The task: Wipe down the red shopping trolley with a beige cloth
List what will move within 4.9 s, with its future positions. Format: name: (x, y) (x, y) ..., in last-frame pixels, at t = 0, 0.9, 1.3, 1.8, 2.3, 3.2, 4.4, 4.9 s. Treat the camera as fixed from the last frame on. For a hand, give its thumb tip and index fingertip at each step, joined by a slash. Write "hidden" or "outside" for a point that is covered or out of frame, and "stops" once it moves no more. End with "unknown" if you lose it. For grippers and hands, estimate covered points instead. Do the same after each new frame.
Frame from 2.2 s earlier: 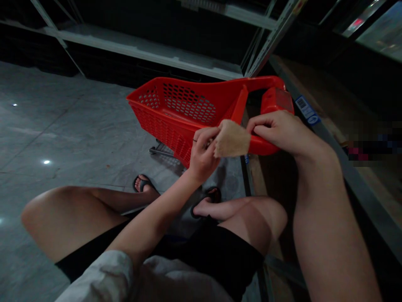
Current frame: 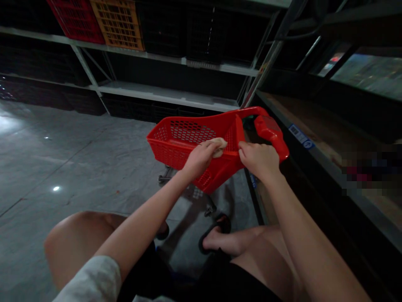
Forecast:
beige cloth: (218, 147) (165, 143) (240, 146) (229, 166) (219, 163) (202, 170) (172, 158) (160, 157)
left hand: (214, 150)/(220, 144) (171, 147)/(167, 143) (240, 162)/(245, 157) (221, 170)/(226, 166) (212, 165)/(216, 160) (197, 174)/(199, 174) (172, 165)/(170, 162) (153, 162)/(152, 159)
right hand: (241, 148)/(242, 151) (254, 141)/(253, 145) (250, 145)/(250, 148) (250, 148)/(249, 151) (249, 148)/(248, 153) (212, 149)/(213, 150) (209, 152)/(213, 156) (212, 153)/(215, 157)

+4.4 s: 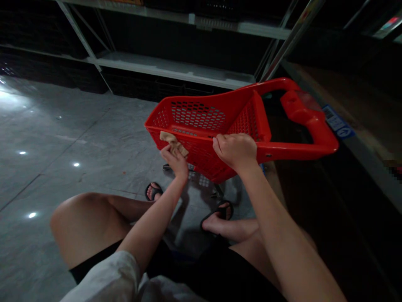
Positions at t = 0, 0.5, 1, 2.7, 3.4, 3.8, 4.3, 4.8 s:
red shopping trolley: (217, 133) (217, 132) (217, 132) (212, 134) (210, 132) (218, 139) (225, 137) (224, 140)
beige cloth: (174, 143) (161, 141) (211, 154) (206, 172) (225, 139) (167, 156) (205, 164) (169, 150)
left hand: (174, 151)/(172, 148) (154, 146)/(152, 143) (215, 165)/(214, 162) (206, 176)/(206, 170) (218, 145)/(224, 143) (171, 159)/(173, 158) (200, 174)/(204, 172) (168, 152)/(171, 154)
right hand: (216, 138)/(221, 143) (220, 139)/(223, 144) (219, 139)/(224, 143) (216, 141)/(220, 146) (222, 148)/(226, 150) (246, 137)/(247, 144) (222, 154)/(221, 161) (227, 160)/(228, 167)

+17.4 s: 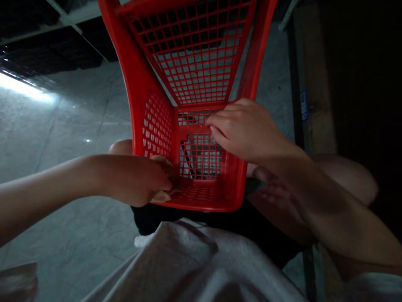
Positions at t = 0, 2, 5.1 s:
beige cloth: (161, 186) (182, 91) (161, 148)
left hand: (159, 186)/(162, 194) (161, 115)/(179, 100) (144, 122)/(154, 121)
right hand: (211, 127)/(209, 130) (212, 123)/(202, 104) (157, 143)/(157, 135)

